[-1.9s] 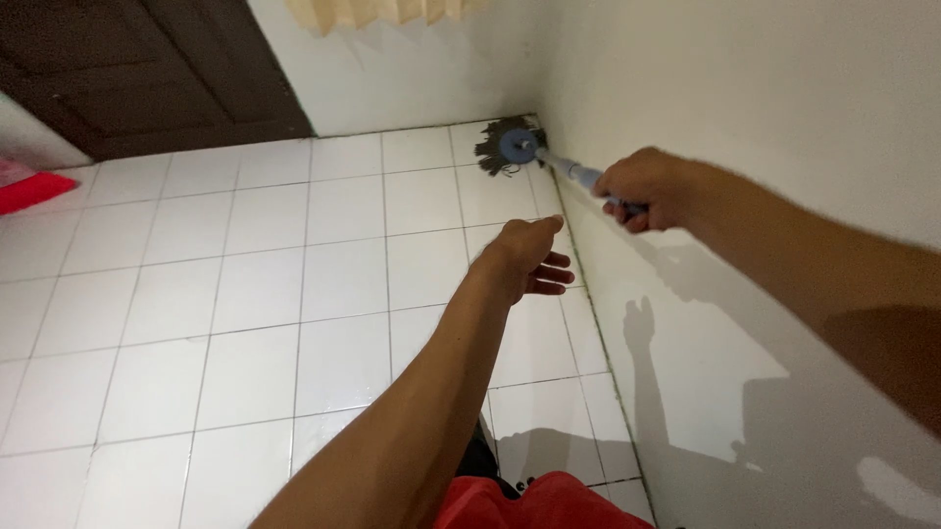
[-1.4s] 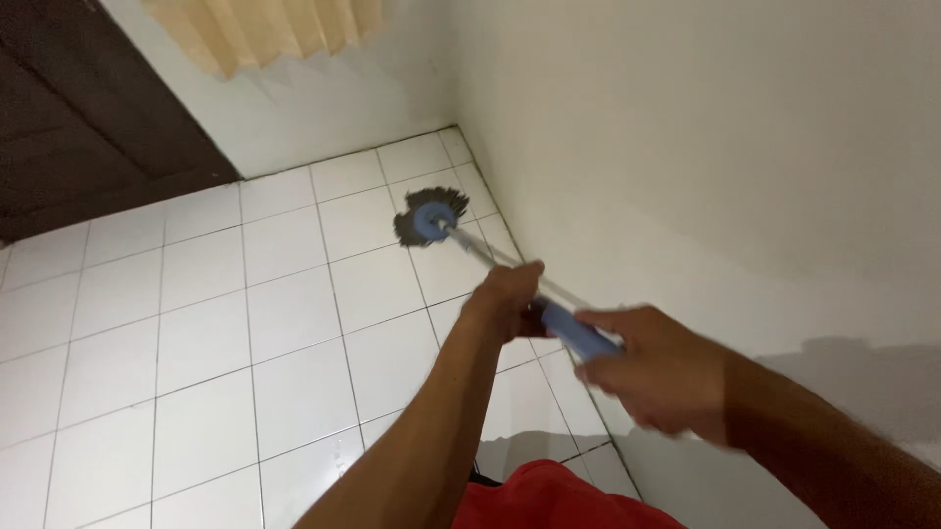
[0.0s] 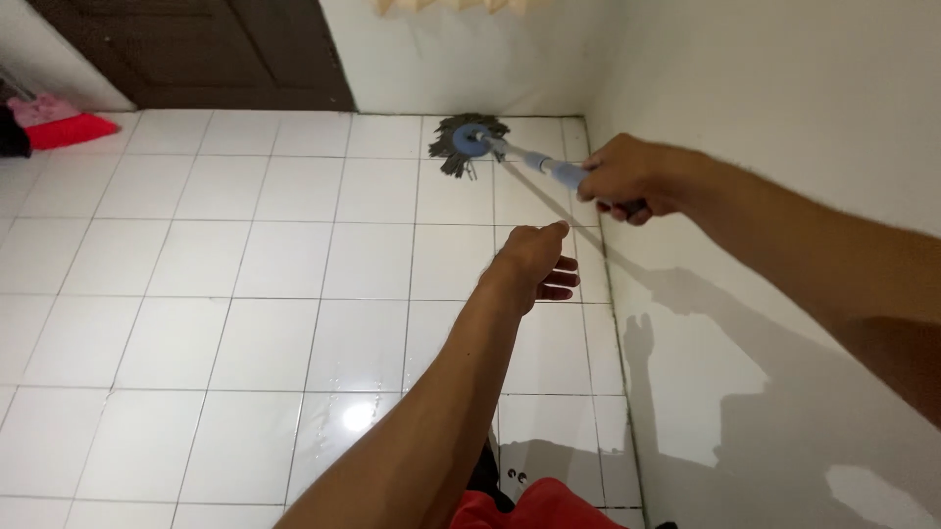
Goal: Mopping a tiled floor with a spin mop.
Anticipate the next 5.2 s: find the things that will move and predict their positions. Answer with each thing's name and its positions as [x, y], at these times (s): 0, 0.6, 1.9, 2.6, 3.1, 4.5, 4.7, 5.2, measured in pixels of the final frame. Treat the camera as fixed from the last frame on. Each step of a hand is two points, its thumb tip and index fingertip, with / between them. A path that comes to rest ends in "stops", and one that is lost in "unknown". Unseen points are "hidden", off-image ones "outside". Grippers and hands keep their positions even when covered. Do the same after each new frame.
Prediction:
spin mop with blue handle and gray strands: [513, 151] [513, 173] [516, 252] [438, 150] [429, 159] [483, 277] [455, 252] [402, 179]
left hand: [561, 225]/[558, 239] [546, 237]/[541, 251] [578, 265]/[592, 293] [486, 234]/[490, 241] [474, 240]/[478, 247] [528, 284]/[539, 299] [504, 251]/[524, 274] [450, 237]/[459, 253]
right hand: [582, 197]/[578, 185] [582, 242]/[578, 238] [685, 371]/[676, 337] [508, 177]/[519, 182] [501, 200]/[508, 205] [650, 428]/[651, 375] [580, 337]/[574, 309] [485, 200]/[486, 206]

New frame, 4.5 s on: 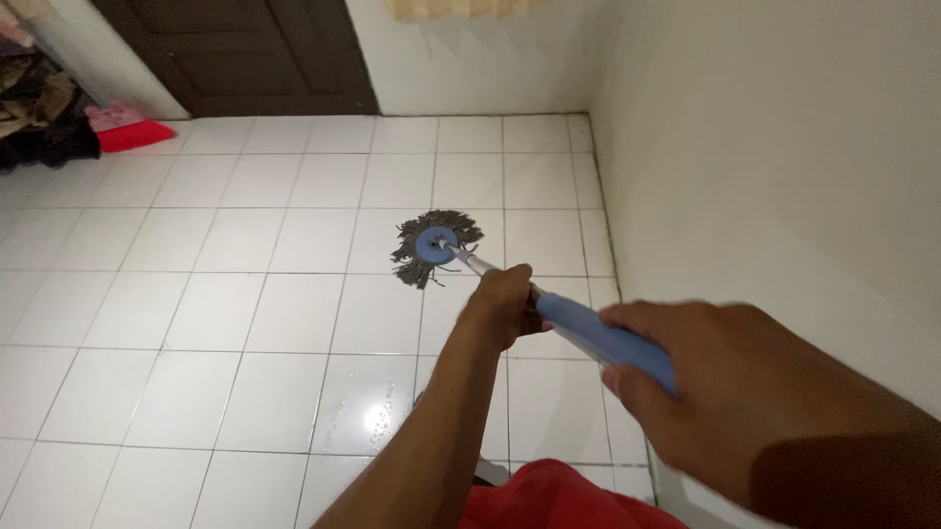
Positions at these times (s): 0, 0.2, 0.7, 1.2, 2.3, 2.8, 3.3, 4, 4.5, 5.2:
spin mop with blue handle and gray strands: [476, 263] [451, 239] [407, 175] [435, 198] [445, 234] [431, 157] [421, 150] [459, 268] [483, 300] [445, 230]
left hand: [526, 276]/[537, 291] [502, 243]/[521, 266] [450, 228]/[461, 246] [477, 234]/[488, 255] [497, 249]/[515, 271] [446, 254]/[458, 270] [425, 256]/[437, 274] [509, 291]/[518, 320] [526, 337]/[529, 344] [497, 271]/[515, 287]
right hand: [608, 387]/[620, 346] [550, 307]/[552, 286] [482, 194]/[485, 200] [527, 245]/[531, 234] [558, 298]/[557, 271] [505, 168]/[521, 182] [484, 162]/[505, 179] [567, 417]/[584, 376] [579, 508]/[590, 432] [501, 282]/[509, 292]

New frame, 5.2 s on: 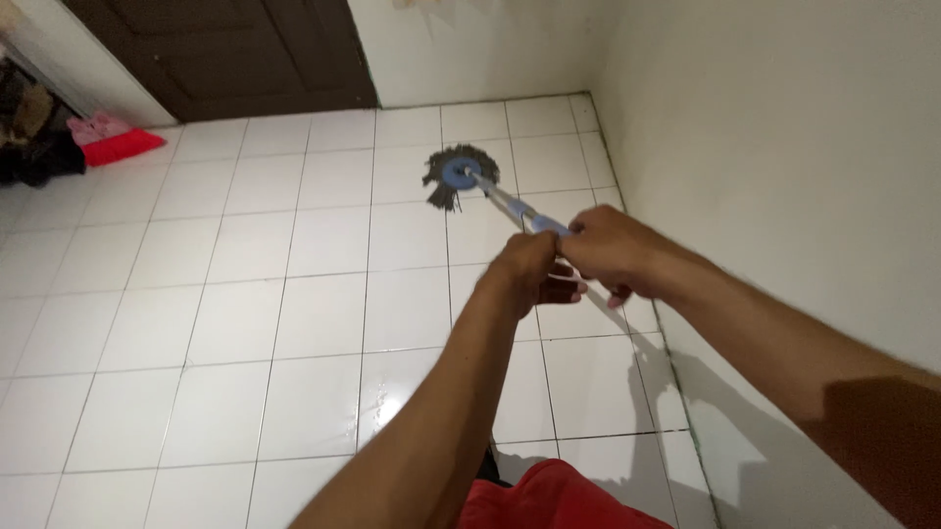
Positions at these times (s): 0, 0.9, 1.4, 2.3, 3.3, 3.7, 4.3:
spin mop with blue handle and gray strands: [503, 198] [477, 165] [517, 259] [485, 241] [500, 171] [545, 235] [574, 269]
left hand: [552, 240]/[569, 256] [505, 191]/[526, 217] [548, 276]/[547, 288] [527, 265]/[536, 275] [509, 249]/[508, 260] [576, 277]/[576, 293] [627, 330]/[638, 340]
right hand: [568, 249]/[571, 259] [530, 210]/[528, 221] [607, 389]/[644, 371] [535, 304]/[529, 327] [560, 206]/[560, 217] [645, 322]/[647, 313] [720, 436]/[728, 418]

